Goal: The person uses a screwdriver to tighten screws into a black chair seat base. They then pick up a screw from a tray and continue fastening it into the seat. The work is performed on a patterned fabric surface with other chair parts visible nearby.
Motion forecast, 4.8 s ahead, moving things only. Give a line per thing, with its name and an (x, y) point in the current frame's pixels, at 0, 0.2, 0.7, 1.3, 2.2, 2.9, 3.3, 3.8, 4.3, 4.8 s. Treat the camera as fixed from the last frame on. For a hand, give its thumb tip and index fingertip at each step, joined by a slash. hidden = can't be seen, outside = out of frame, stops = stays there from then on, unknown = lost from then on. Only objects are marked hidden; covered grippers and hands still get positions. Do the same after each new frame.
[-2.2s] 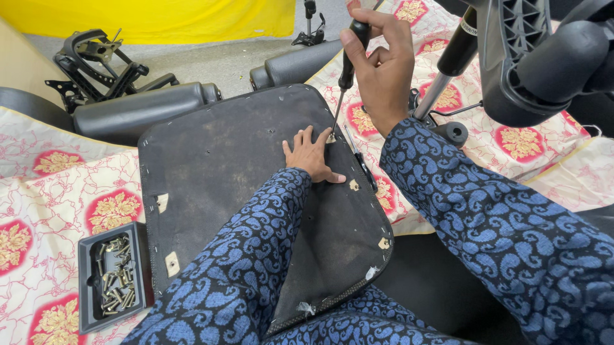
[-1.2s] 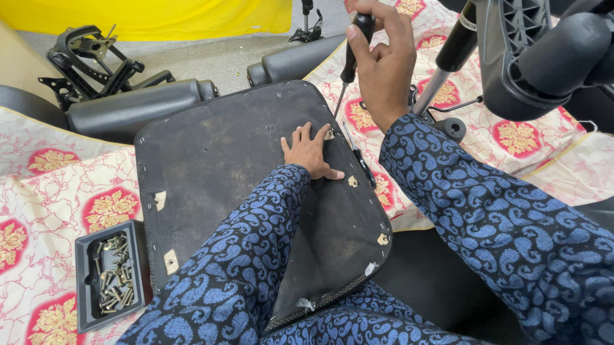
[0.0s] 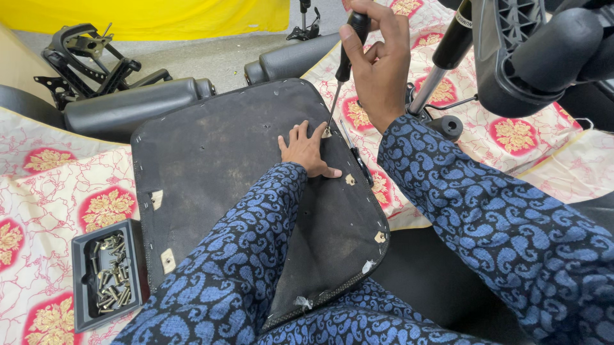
long black-handled screwdriver: (345, 63) (347, 61) (345, 63) (347, 63) (348, 65) (344, 62) (348, 64) (349, 62) (350, 64) (373, 74)
right hand: (345, 29)/(352, 5) (353, 29)/(356, 2) (353, 27)/(352, 6) (354, 22)/(354, 15) (348, 25)/(356, 6) (348, 19)/outside (345, 20)/(359, 7) (347, 23)/(355, 7) (351, 28)/(358, 8) (384, 78)/(389, 62)

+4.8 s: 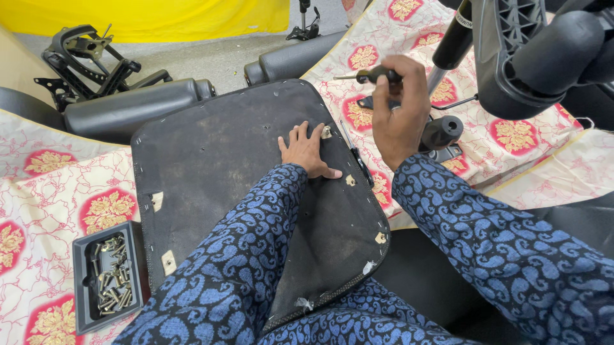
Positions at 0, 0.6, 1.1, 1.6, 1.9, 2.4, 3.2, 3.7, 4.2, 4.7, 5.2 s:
long black-handled screwdriver: (369, 76) (372, 160) hidden hidden hidden hidden hidden hidden hidden hidden hidden
right hand: (381, 79)/(386, 63) (382, 176)/(387, 170) (334, 131)/(341, 120) (325, 129)/(328, 126) (325, 132)/(324, 126) (325, 131)/(326, 125) (327, 132)/(321, 122) (327, 129)/(325, 118) (330, 128)/(315, 123) (326, 130)/(320, 122) (323, 127)/(320, 118)

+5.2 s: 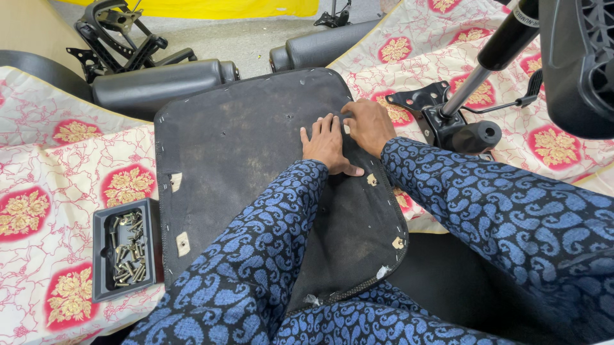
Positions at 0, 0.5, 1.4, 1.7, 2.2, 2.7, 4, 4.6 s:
left hand: (360, 178)/(335, 116) (360, 177)/(334, 116) (359, 178)/(334, 117) (360, 178)/(334, 117) (360, 178)/(334, 118) (360, 178)/(334, 116) (139, 223)/(111, 227) (230, 199)/(194, 180)
right hand: (346, 121)/(344, 111) (349, 124)/(342, 107) (346, 127)/(335, 103) (348, 127)/(338, 110) (346, 124)/(345, 106) (350, 110)/(352, 96) (330, 164)/(330, 158) (333, 168)/(332, 162)

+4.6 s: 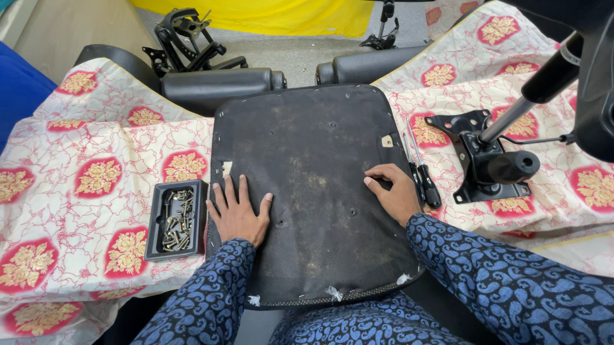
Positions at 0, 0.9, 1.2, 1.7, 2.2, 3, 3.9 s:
dark plastic tray of screws: (177, 219) (177, 219) (177, 219) (177, 219) (183, 214) (190, 203) (193, 200)
left hand: (268, 197)/(239, 176) (269, 192)/(242, 172) (271, 194)/(243, 173) (248, 214)/(213, 205) (234, 218)/(204, 207) (211, 226)/(169, 213) (213, 228)/(170, 211)
right hand: (368, 180)/(369, 175) (363, 186)/(366, 176) (363, 190)/(365, 177) (325, 169)/(329, 163) (251, 169)/(254, 165) (202, 203)/(195, 196) (205, 207)/(206, 199)

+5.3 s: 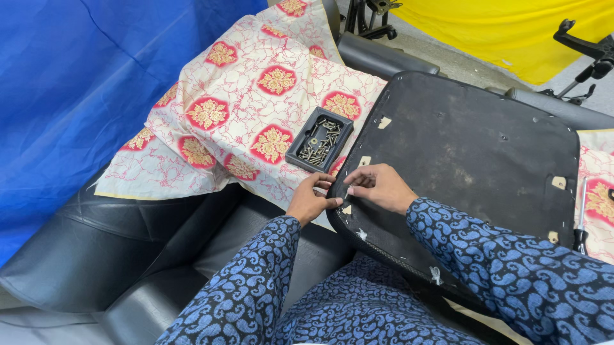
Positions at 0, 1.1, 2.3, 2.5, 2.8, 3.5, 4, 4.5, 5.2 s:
short black and blue screwdriver: hidden hidden hidden hidden hidden (560, 151) (394, 140) (370, 161) (356, 170)
small metal screw: (346, 193) (338, 207) (338, 208) (338, 208) (339, 208) (338, 205) (341, 202) stops
left hand: (340, 204)/(334, 182) (339, 220)/(338, 204) (340, 219)/(332, 212) (340, 219)/(332, 212) (339, 218)/(332, 212) (340, 216)/(334, 210) (341, 212)/(336, 205) stops
right hand: (350, 190)/(347, 184) (342, 209)/(340, 204) (574, 236)/(582, 232) (573, 237)/(577, 232) (572, 236)/(590, 244) (558, 158)/(571, 159) (388, 127)/(412, 104) (362, 153)/(377, 123) (353, 164)/(352, 125)

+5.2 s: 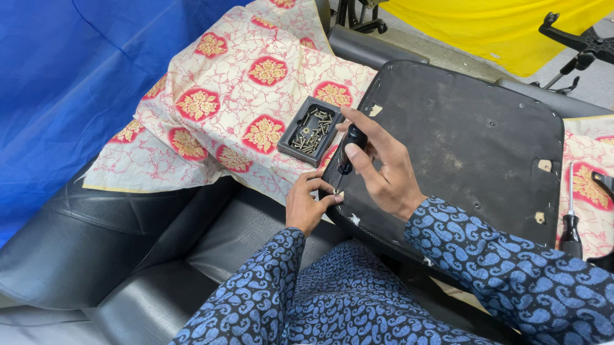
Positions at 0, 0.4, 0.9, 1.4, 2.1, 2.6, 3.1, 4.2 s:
short black and blue screwdriver: (350, 153) (350, 155) (350, 156) (348, 156) (352, 161) (353, 164) (353, 165) (347, 166)
right hand: (347, 148)/(346, 108) (340, 150)/(342, 124) (342, 156)/(340, 130) (349, 150)/(341, 124) (346, 157)/(341, 134) (348, 161)/(341, 137) (353, 161)/(346, 139) (347, 162)/(336, 139)

